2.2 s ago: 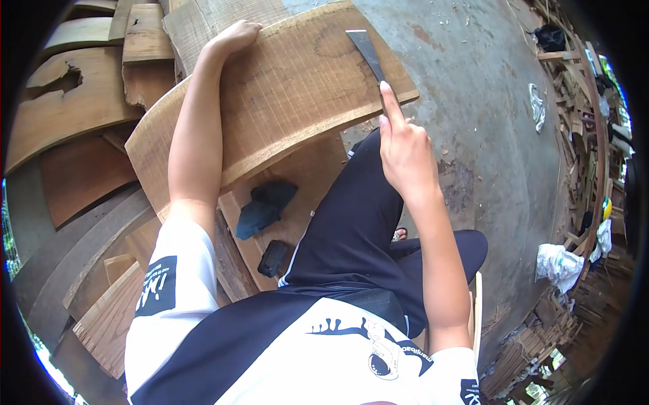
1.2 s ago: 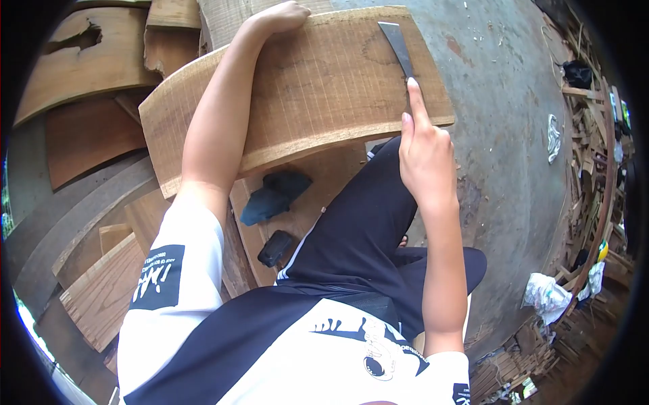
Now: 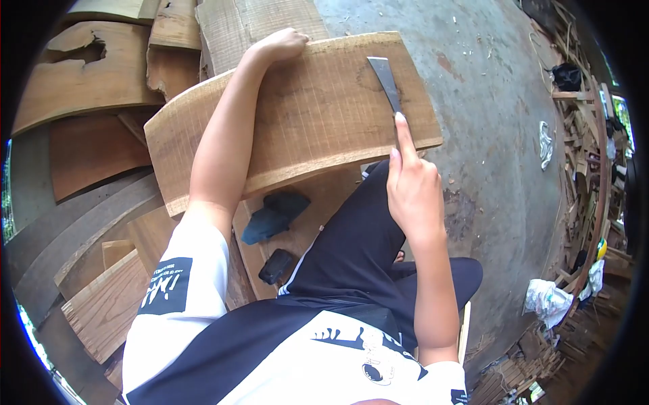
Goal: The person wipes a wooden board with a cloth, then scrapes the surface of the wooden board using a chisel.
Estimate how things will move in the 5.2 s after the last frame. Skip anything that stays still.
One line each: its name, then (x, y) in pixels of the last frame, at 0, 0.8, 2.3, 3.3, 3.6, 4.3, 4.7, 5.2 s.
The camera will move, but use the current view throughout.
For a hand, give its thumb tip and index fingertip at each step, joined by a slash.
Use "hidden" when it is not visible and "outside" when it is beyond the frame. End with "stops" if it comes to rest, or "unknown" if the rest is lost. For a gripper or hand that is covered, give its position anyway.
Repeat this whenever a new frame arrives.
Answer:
wide-bladed metal chisel: (396, 109) (393, 126) (357, 127) (360, 145) (362, 159) (347, 136) (343, 127) (341, 117)
right hand: (397, 152)/(404, 118) (385, 175)/(402, 135) (359, 183)/(366, 137) (356, 197)/(367, 154) (357, 209)/(369, 166) (345, 187)/(353, 143) (345, 180)/(351, 133) (345, 172)/(351, 126)

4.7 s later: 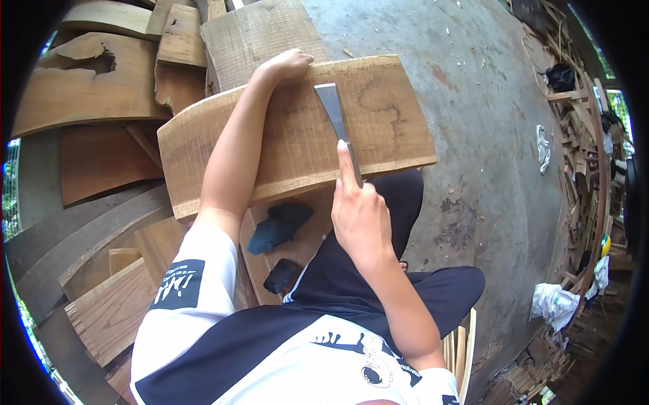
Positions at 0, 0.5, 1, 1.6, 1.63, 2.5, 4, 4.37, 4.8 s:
wide-bladed metal chisel: (342, 138) (339, 128) (339, 131) (338, 126) (340, 128) (333, 134) (325, 143) (325, 136) (327, 133)
right hand: (345, 187)/(349, 143) (345, 180)/(349, 137) (340, 180)/(348, 138) (342, 177)/(349, 135) (342, 178)/(349, 136) (340, 187)/(344, 145) (331, 193)/(335, 147) (332, 189)/(335, 142) (333, 187)/(337, 140)

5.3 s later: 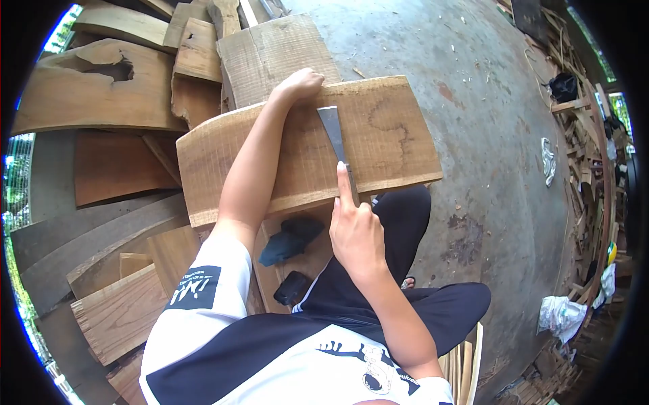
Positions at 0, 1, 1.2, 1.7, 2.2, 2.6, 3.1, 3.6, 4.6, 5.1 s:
wide-bladed metal chisel: (341, 158) (338, 154) (338, 156) (339, 167) (342, 181) (336, 165) (337, 172) (308, 192) (319, 197) (320, 192)
left hand: (317, 79)/(318, 86) (319, 83)/(317, 88) (318, 81)/(316, 88) (318, 79)/(318, 86) (320, 78)/(316, 87) (322, 74)/(310, 87) (305, 51)/(301, 66) (349, 286)/(364, 238) (358, 266)/(370, 237) (361, 263)/(351, 243)
right hand: (345, 209)/(350, 168) (341, 202)/(347, 163) (343, 208)/(345, 165) (340, 218)/(345, 175) (339, 230)/(346, 188) (334, 218)/(342, 172) (335, 232)/(358, 183) (313, 238)/(328, 207) (350, 240)/(338, 247) (361, 240)/(359, 248)

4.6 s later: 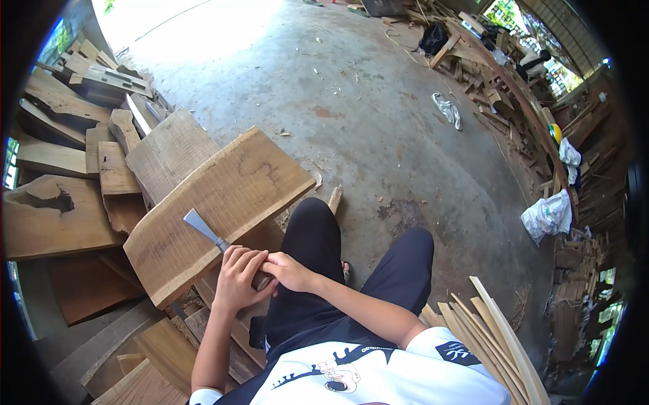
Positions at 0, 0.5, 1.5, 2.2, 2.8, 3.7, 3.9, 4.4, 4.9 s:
wide-bladed metal chisel: (219, 242) (219, 239) (219, 243) (223, 238) (221, 227) (225, 220) (228, 229) (235, 229) (224, 219)
left hand: (273, 279)/(265, 252) (275, 276)/(259, 265) (272, 284)/(255, 278) (271, 285)/(254, 279) (271, 274)/(254, 266) (275, 263)/(260, 256) (276, 277)/(261, 269) (286, 273)/(271, 268) (273, 263)/(258, 256)
right hand: (258, 264)/(255, 274) (264, 259)/(270, 267) (240, 210)/(232, 196) (242, 211)/(233, 197) stops

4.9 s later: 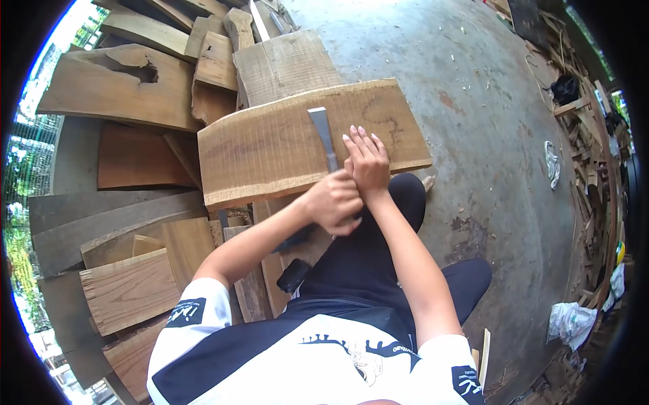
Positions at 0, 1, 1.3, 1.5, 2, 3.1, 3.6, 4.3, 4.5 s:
wide-bladed metal chisel: (331, 154) (339, 160) (331, 138) (340, 152) (338, 147) (331, 141) (332, 151) (328, 152) (327, 160)
left hand: (357, 222)/(347, 208) (366, 231)/(355, 216) (365, 199)/(351, 189) (368, 219)/(354, 206) (370, 209)/(356, 198) (364, 205)/(352, 194) (361, 216)/(349, 202) (354, 220)/(342, 206) (353, 229)/(342, 214)

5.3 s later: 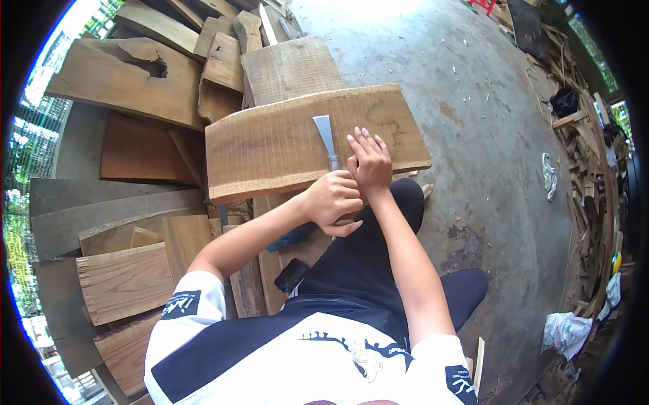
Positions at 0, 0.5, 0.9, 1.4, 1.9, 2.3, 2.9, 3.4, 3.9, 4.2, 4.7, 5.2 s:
wide-bladed metal chisel: (333, 157) (334, 157) (326, 142) (335, 157) (336, 158) (333, 156) (331, 158) (332, 156) (326, 152) (328, 151) (330, 154) (331, 148)
left hand: (357, 225)/(345, 210) (359, 224)/(345, 210) (356, 204)/(344, 192) (361, 224)/(349, 209) (362, 226)/(350, 210) (359, 222)/(348, 206) (357, 227)/(346, 210) (361, 224)/(349, 209) (356, 216)/(344, 203) (356, 218)/(346, 204) (357, 220)/(346, 207) (362, 210)/(351, 198)

